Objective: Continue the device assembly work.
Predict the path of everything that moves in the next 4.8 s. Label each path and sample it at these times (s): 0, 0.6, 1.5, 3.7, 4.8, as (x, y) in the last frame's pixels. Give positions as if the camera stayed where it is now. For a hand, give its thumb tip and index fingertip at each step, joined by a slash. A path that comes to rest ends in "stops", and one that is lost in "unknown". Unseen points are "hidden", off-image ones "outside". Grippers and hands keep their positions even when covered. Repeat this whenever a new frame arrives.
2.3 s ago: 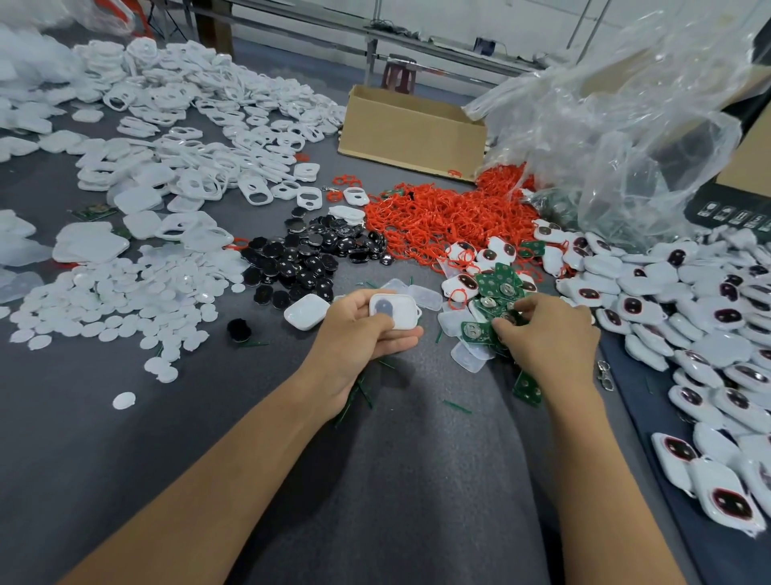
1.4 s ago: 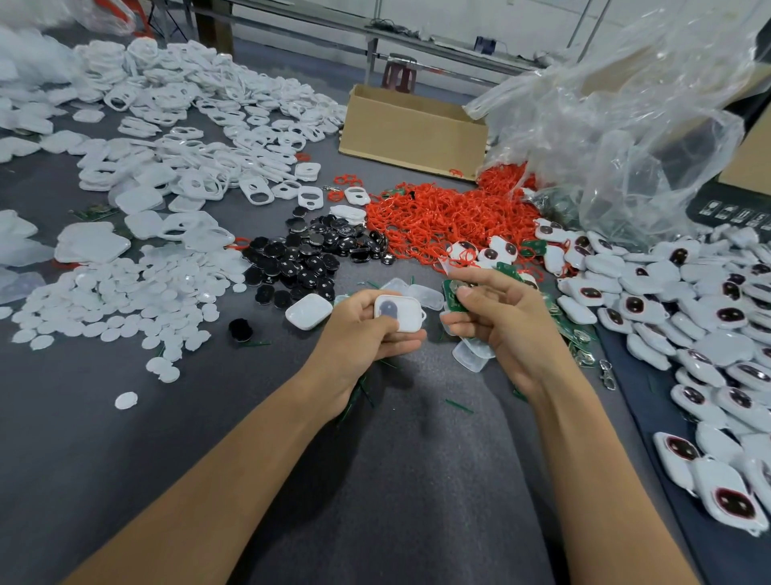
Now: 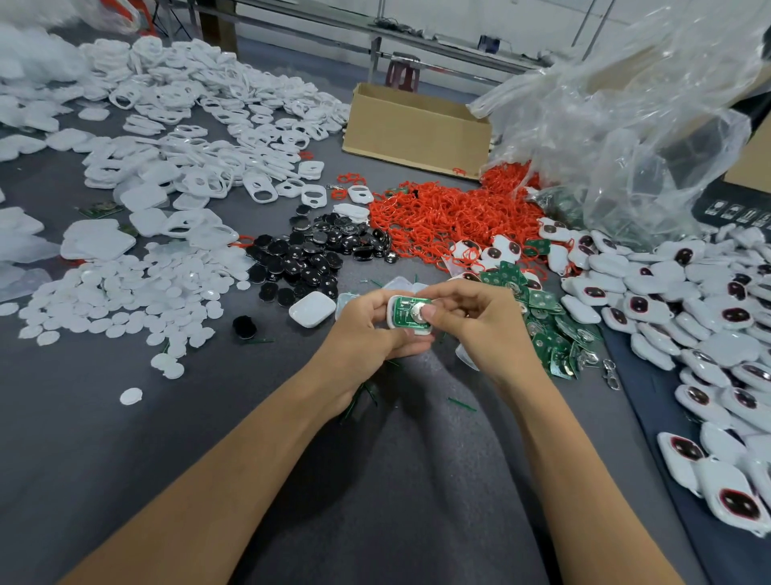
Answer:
white device front shell with dark eye panel: (408, 315) (405, 312) (403, 310) (410, 332) (408, 318)
white back cover: (312, 309) (312, 309) (312, 309) (318, 246) (450, 292)
left hand: (418, 337)/(421, 304) (404, 325)/(422, 302) (406, 317)/(419, 299) (398, 322)/(417, 320) (403, 314)/(417, 306)
right hand: (421, 311)/(416, 297) (414, 310)/(412, 293) (412, 314)/(410, 303) (328, 259)/(308, 238) (471, 301)/(454, 274)

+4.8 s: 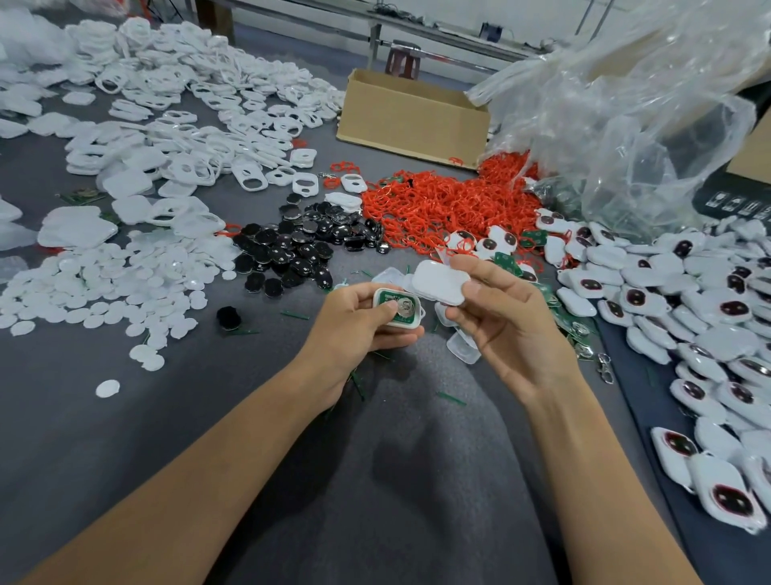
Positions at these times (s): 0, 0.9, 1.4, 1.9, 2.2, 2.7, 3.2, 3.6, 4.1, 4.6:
white back cover: (440, 282) (454, 292) (454, 295) (430, 344) (441, 320) (440, 291) (413, 298) (401, 306) stops
left hand: (393, 305)/(407, 297) (393, 306)/(410, 300) (388, 302)/(406, 295) (390, 304)/(406, 297) (383, 301)/(399, 293) (384, 301)/(400, 292) (377, 280)/(415, 293) (379, 294)/(409, 300) (384, 296)/(414, 303) (387, 293)/(415, 306)
right hand: (461, 291)/(444, 264) (447, 287)/(443, 267) (430, 314)/(440, 270) (431, 312)/(429, 306) (438, 331)/(434, 315) (451, 302)/(449, 273) (426, 302)/(418, 286) (419, 305)/(413, 291) (414, 308)/(407, 306) (410, 308)/(408, 305)

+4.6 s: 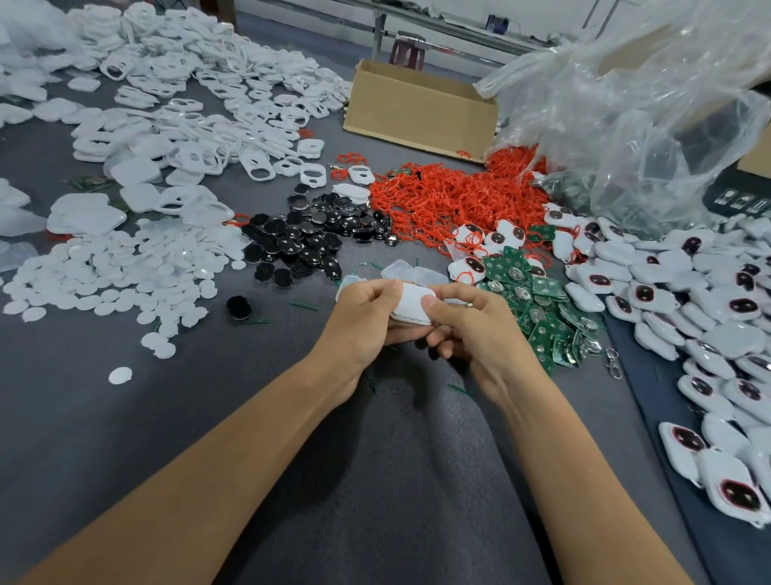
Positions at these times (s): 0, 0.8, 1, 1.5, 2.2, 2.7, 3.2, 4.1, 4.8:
white device front shell with dark eye panel: (411, 311) (411, 308) (411, 312) (411, 282) (418, 298) (671, 192) hidden hidden hidden
left hand: (397, 285)/(426, 298) (398, 289)/(422, 288) (399, 291)/(423, 290) (392, 286)/(405, 265) (389, 282)/(411, 269) (370, 276)/(392, 264) (366, 267)/(388, 262) (265, 174)/(249, 178) (414, 288)/(415, 300)
right hand: (421, 300)/(418, 297) (416, 296)/(417, 295) (418, 299)/(425, 301) (417, 289)/(420, 277) (412, 314)/(402, 291) (580, 250)/(570, 241) (487, 296)/(478, 267) (475, 308)/(450, 284) (472, 237)/(468, 235)

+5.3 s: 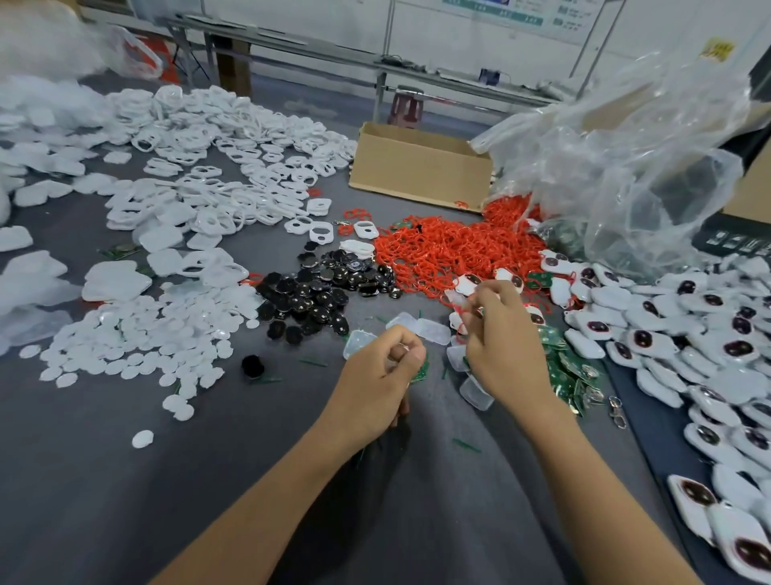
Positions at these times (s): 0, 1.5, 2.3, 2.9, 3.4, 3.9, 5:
white front shell with two openings: (401, 351) (414, 356) (419, 355) (410, 358) (413, 364) (407, 356) (426, 355)
left hand: (421, 348)/(423, 364) (436, 367)/(423, 350) (440, 373)/(443, 351) (410, 335)/(437, 341) (414, 341)/(437, 345) (407, 336)/(430, 337) (429, 346)/(446, 340)
right hand: (472, 315)/(470, 315) (435, 342)/(430, 341) (438, 338)/(434, 341) (427, 341)/(424, 338) (418, 352)/(424, 335) (419, 345)/(417, 339) (434, 338)/(427, 337)

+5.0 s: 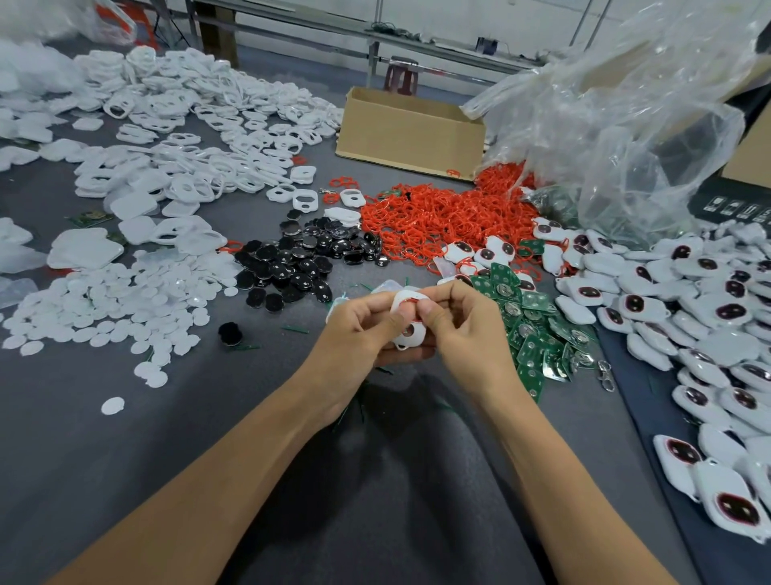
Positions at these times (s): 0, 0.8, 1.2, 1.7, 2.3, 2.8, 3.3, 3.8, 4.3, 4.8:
white front shell with two openings: (410, 318) (398, 306) (406, 326) (392, 322) (402, 325) (398, 322) (396, 326) (398, 327) (414, 324) (412, 318)
red oval plastic ring: (410, 309) (399, 295) (406, 312) (421, 299) (399, 303) (399, 305) (396, 308) (401, 315) (419, 316) (415, 307)
left hand: (412, 308)/(430, 303) (397, 295)/(418, 292) (406, 323)/(424, 319) (388, 323)/(405, 316) (394, 306)/(416, 313) (390, 298)/(416, 308) (390, 304)/(408, 313) (395, 306)/(410, 314) (411, 314)/(418, 327) (411, 306)/(423, 311)
right hand: (419, 302)/(411, 301) (407, 306)/(406, 287) (415, 318)/(415, 323) (435, 304)/(433, 308) (409, 303)/(399, 293) (406, 309)/(398, 295) (401, 317)/(398, 294) (409, 316)/(404, 299) (427, 315)/(414, 302) (417, 301)/(411, 298)

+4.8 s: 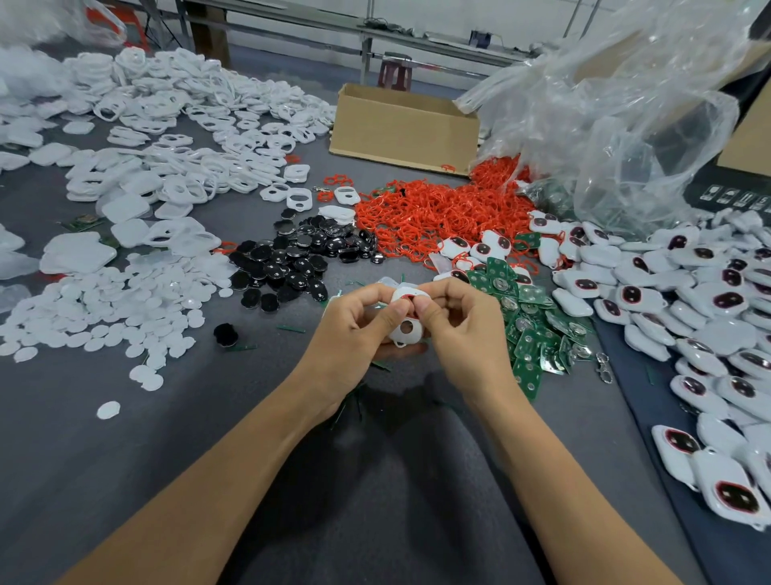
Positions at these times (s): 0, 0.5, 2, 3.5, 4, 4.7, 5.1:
white front shell with two openings: (407, 315) (401, 315) (397, 308) (396, 311) (397, 313) (387, 300) (381, 309)
black oval eye panel: hidden hidden (435, 267) (398, 303) (397, 303) (382, 293) (370, 308)
left hand: (405, 302)/(418, 307) (397, 302)/(410, 304) (395, 300)/(407, 288) (390, 301)/(396, 297) (391, 307)/(394, 298) (394, 286)/(420, 299) (370, 304)/(391, 308)
right hand: (412, 298)/(406, 295) (407, 296)/(400, 298) (443, 266)/(427, 247) (404, 306)/(408, 271) (400, 303)/(411, 270) (386, 315)/(400, 266) (450, 302)/(425, 260)

